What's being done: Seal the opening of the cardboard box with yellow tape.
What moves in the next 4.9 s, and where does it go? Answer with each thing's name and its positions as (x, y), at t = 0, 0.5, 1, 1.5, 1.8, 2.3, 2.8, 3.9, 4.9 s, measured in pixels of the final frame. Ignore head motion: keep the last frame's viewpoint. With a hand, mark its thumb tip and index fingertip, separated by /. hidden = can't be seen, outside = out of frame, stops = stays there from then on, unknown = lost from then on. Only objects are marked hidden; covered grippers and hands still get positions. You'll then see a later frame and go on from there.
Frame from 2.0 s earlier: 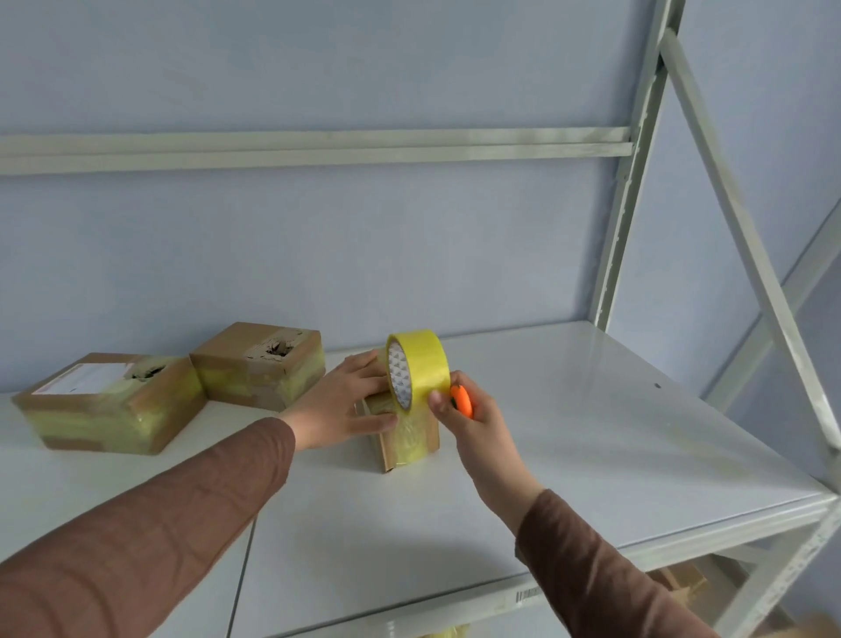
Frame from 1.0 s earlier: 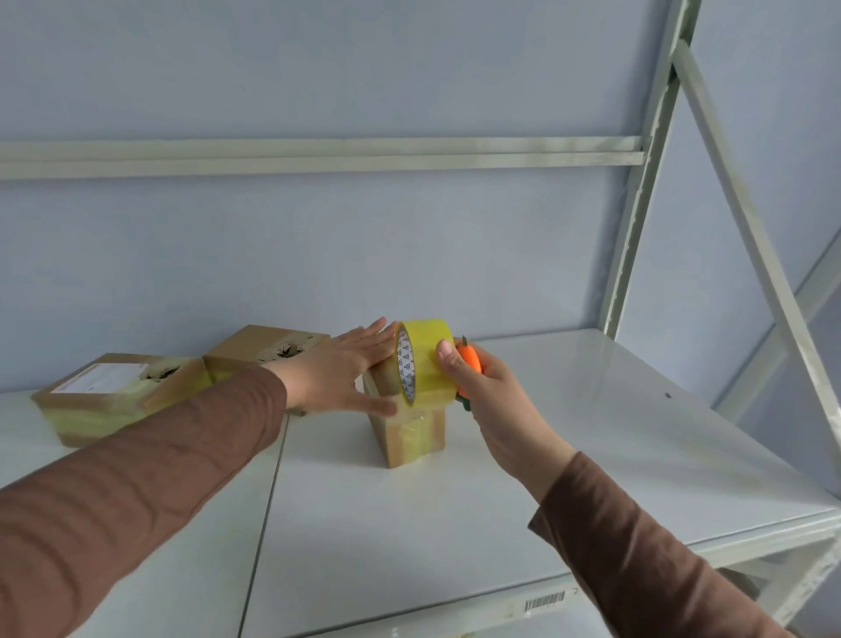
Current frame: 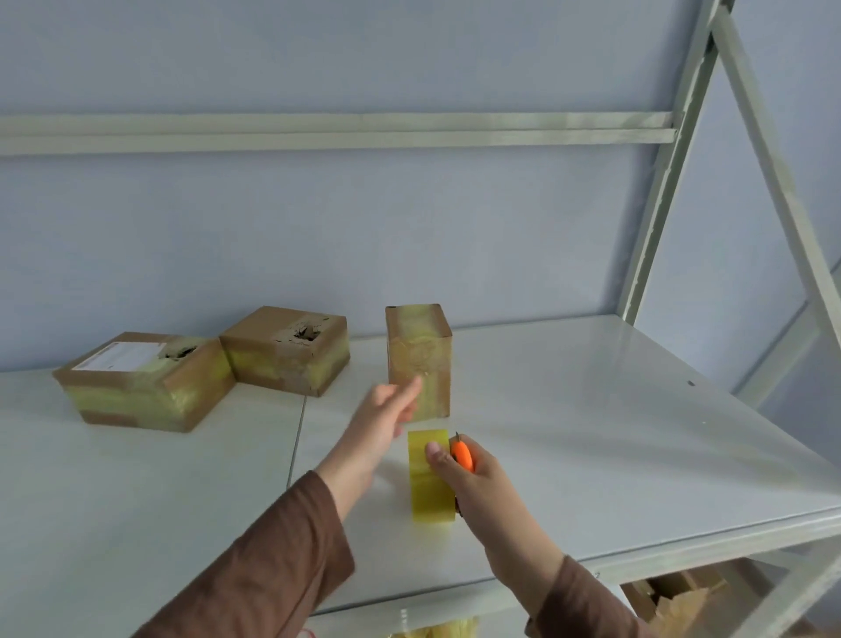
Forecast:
small taped cardboard box: (419, 358) (419, 358) (419, 358) (419, 358) (419, 358) (419, 358) (419, 358) (418, 391) (471, 457)
yellow tape roll: (431, 475) (431, 473) (432, 471) (347, 500) (302, 515) (266, 487) (280, 481) (277, 475) (277, 475)
orange carrot-shaped mini cutter: (461, 455) (466, 354) (465, 369) (456, 388) (381, 420) (331, 481) (323, 489) (344, 486) (344, 486)
left hand: (419, 375)/(415, 394) (426, 391)/(448, 414) (429, 393)/(447, 417) (417, 430)/(413, 465) (379, 451)/(374, 480) (302, 502)/(289, 409) (286, 517)/(280, 511) (408, 362)/(396, 337) (471, 378)/(463, 371)
right hand: (427, 441)/(438, 471) (458, 360)/(467, 354) (467, 364)/(470, 357) (436, 394)/(443, 395) (359, 429)/(369, 420) (316, 483)/(330, 483) (320, 490)/(322, 475) (420, 360)/(440, 349) (489, 396)/(535, 417)

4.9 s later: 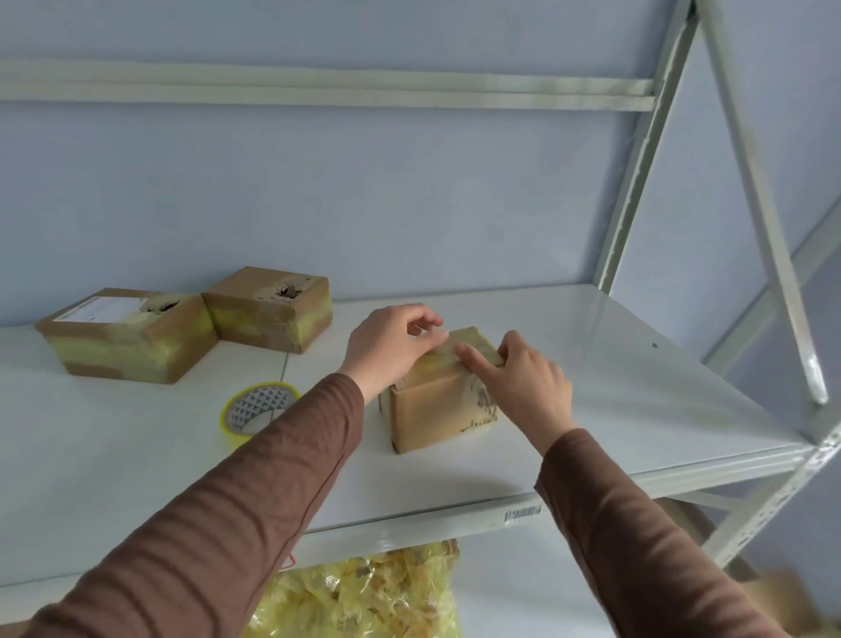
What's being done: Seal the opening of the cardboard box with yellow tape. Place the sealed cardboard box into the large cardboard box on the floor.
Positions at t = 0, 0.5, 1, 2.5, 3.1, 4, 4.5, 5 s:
small taped cardboard box: (440, 395) (451, 392) (453, 378) (471, 399) (470, 399) (481, 364) (806, 524) outside
left hand: (445, 330)/(439, 324) (445, 382)/(440, 337) (408, 338)/(386, 334) (460, 365)/(444, 328) (431, 372)/(428, 369) (468, 383)/(450, 349) (741, 564)/(712, 469) outside
right hand: (461, 345)/(505, 367) (462, 376)/(444, 341) (496, 326)/(469, 324) (493, 394)/(477, 333) (498, 367)/(488, 339) (507, 380)/(505, 357) (816, 594)/outside outside

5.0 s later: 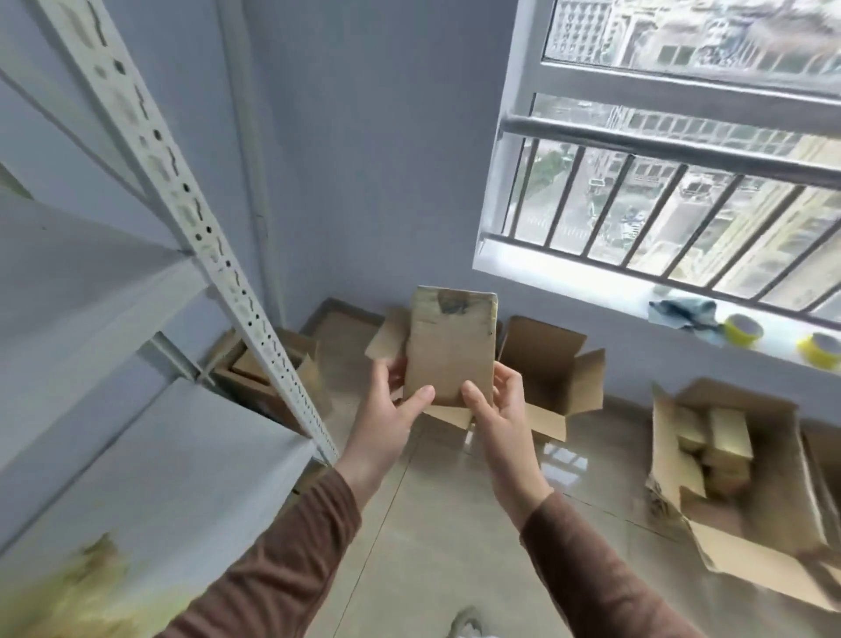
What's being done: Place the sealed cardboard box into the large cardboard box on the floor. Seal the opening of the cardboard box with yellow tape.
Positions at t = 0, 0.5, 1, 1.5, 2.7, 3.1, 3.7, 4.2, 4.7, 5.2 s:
small taped cardboard box: (452, 345) (546, 320) (558, 311) (544, 343) (533, 328) (533, 328) hidden hidden hidden hidden
left hand: (431, 386)/(413, 358) (524, 352)/(510, 334) (541, 340)/(530, 332) (531, 363)/(523, 363) (510, 374)/(505, 381) (511, 317)/(503, 321) (396, 271)/(386, 266) outside unknown
right hand: (465, 379)/(483, 360) (550, 352)/(558, 341) (561, 346)/(565, 340) (545, 372)/(547, 371) (527, 376)/(531, 376) (529, 309)/(523, 312) (425, 252)/(415, 259) outside outside unknown

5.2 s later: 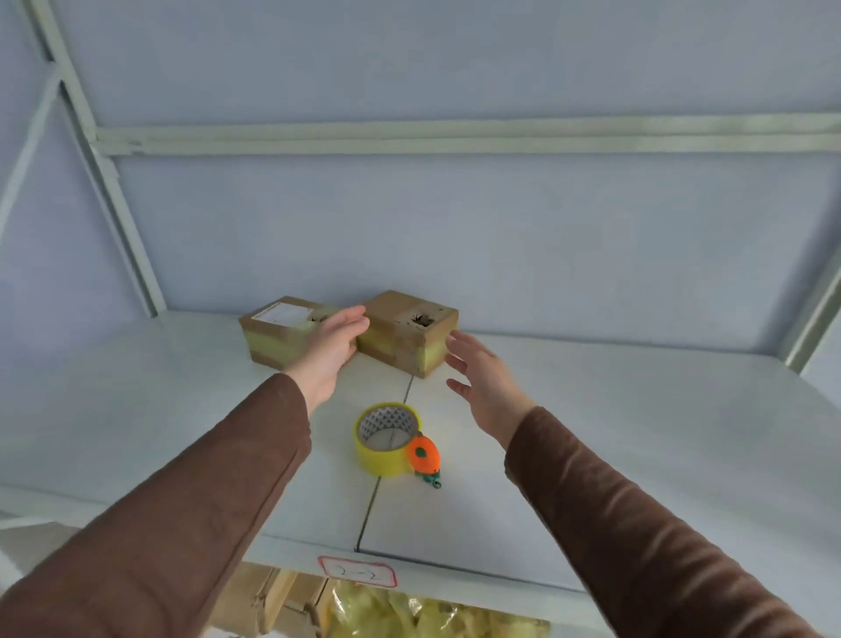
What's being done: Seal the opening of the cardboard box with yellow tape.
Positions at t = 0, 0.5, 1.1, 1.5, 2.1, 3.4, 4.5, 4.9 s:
taped cardboard box with a torn hole: (407, 332) (406, 333) (483, 373) stops
yellow tape roll: (388, 438) (388, 438) (388, 438) (388, 438) (398, 429) (497, 403) (540, 469) (537, 482)
orange carrot-shaped mini cutter: (423, 455) (423, 455) (423, 455) (423, 455) (437, 449) (534, 405) (577, 445) (573, 443)
left hand: (367, 323)/(368, 309) (363, 303)/(350, 301) (438, 344)/(432, 348) (425, 366)/(429, 344) (433, 467)/(435, 429) (505, 353)/(507, 358) (531, 298)/(532, 306) (540, 321)/(535, 323)
right hand: (446, 341)/(445, 334) (418, 331)/(434, 332) (539, 366)/(540, 371) (533, 373)/(537, 363) (425, 458)/(435, 446) (503, 390)/(512, 335) (539, 427)/(547, 386) (540, 420)/(535, 428)

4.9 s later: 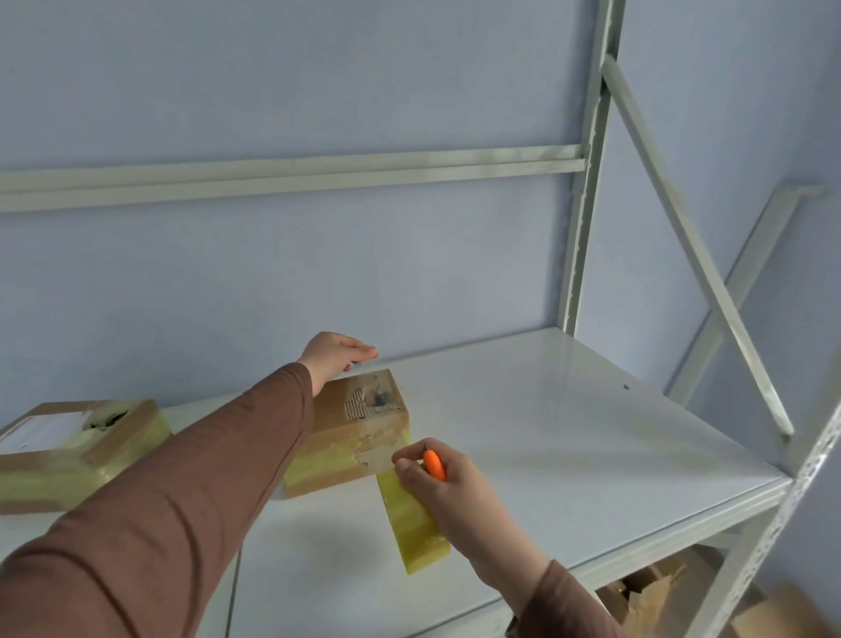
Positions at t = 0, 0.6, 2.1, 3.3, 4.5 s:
taped cardboard box with a torn hole: (350, 431) (354, 428) (331, 438) (332, 441) (315, 441)
yellow tape roll: (413, 518) (417, 516) (410, 447) (423, 467) (379, 423)
orange carrot-shaped mini cutter: (434, 466) (433, 467) (435, 397) (453, 433) (421, 447)
left hand: (377, 351)/(374, 353) (378, 363)/(366, 383) (355, 408)/(365, 403) (349, 393)/(373, 372) (352, 448)/(349, 426)
right hand: (398, 459)/(395, 468) (401, 458)/(398, 468) (396, 394)/(387, 399) (414, 436)/(423, 457) (382, 446)/(372, 435)

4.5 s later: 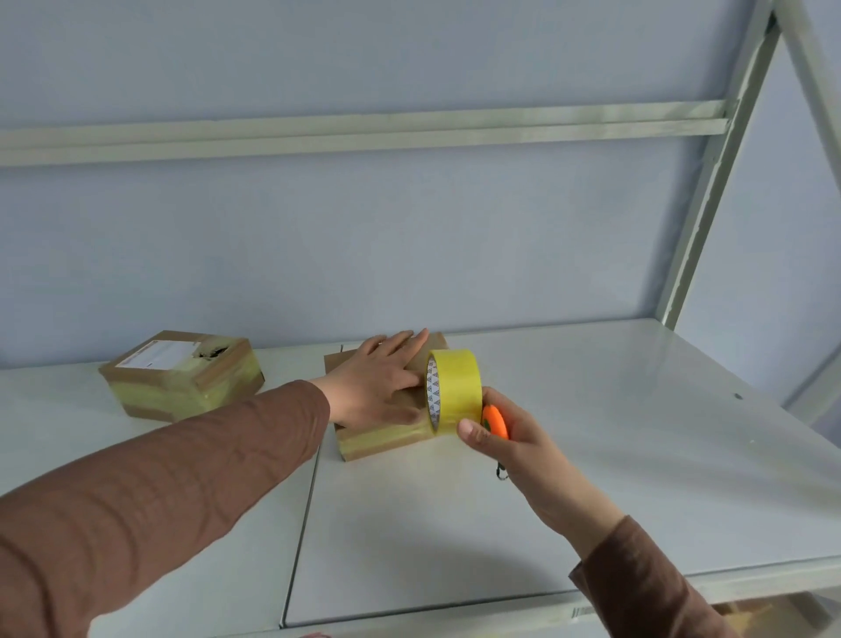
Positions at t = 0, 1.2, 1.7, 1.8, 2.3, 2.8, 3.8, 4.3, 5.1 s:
taped cardboard box with a torn hole: (388, 399) (397, 383) stops
yellow tape roll: (453, 391) (435, 470) (435, 465) (434, 466) (426, 463) (381, 472) (424, 442) (452, 465) (447, 466)
orange carrot-shaped mini cutter: (494, 422) (465, 478) (466, 377) (456, 382) (466, 365) (449, 371) (468, 450) (484, 438) (477, 435)
left hand: (421, 412)/(419, 390) (426, 400)/(435, 427) (441, 416)/(452, 423) (440, 417)/(452, 422) (435, 417)/(449, 426) (408, 432)/(417, 451) (437, 384)/(449, 395) (433, 304)/(439, 317) (427, 308)/(427, 313)
right hand: (456, 415)/(446, 402) (434, 474)/(434, 483) (462, 383)/(470, 379) (454, 383)/(456, 377) (467, 370)/(465, 360) (446, 401)/(445, 368) (443, 447)/(452, 448) (433, 441)/(469, 437) (433, 432)/(462, 433)

